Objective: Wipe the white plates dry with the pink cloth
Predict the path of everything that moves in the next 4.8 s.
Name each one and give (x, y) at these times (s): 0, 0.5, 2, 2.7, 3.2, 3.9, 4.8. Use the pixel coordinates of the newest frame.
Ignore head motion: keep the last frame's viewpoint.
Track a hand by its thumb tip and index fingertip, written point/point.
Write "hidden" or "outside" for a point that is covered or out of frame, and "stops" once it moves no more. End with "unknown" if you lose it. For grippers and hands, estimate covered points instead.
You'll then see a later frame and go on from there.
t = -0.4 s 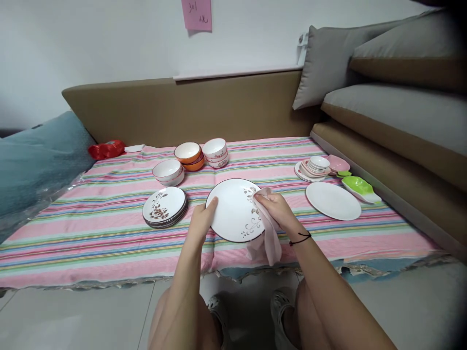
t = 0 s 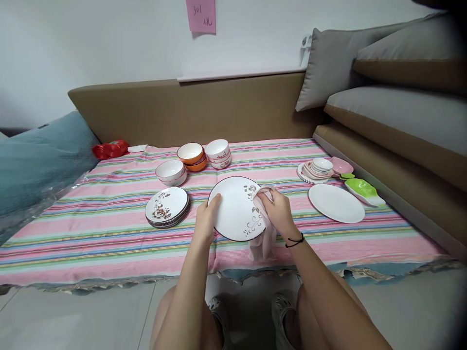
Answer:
white plate with brown floral pattern: (237, 208) (249, 249) (246, 194) (245, 209) (248, 218) (249, 206) (238, 205)
pink cloth: (263, 227) (270, 231) (260, 228) (273, 226) (275, 230) (269, 225) (258, 231)
left hand: (222, 195)/(224, 200) (242, 211)/(241, 224) (227, 192)/(227, 190) (227, 197)/(228, 205) (220, 190)/(237, 198) (230, 210)/(226, 194) (216, 193)/(228, 195)
right hand: (260, 194)/(258, 195) (250, 208)/(247, 213) (266, 191)/(268, 190) (262, 193)/(262, 194) (260, 193)/(258, 195) (266, 188)/(264, 187) (247, 206)/(242, 187)

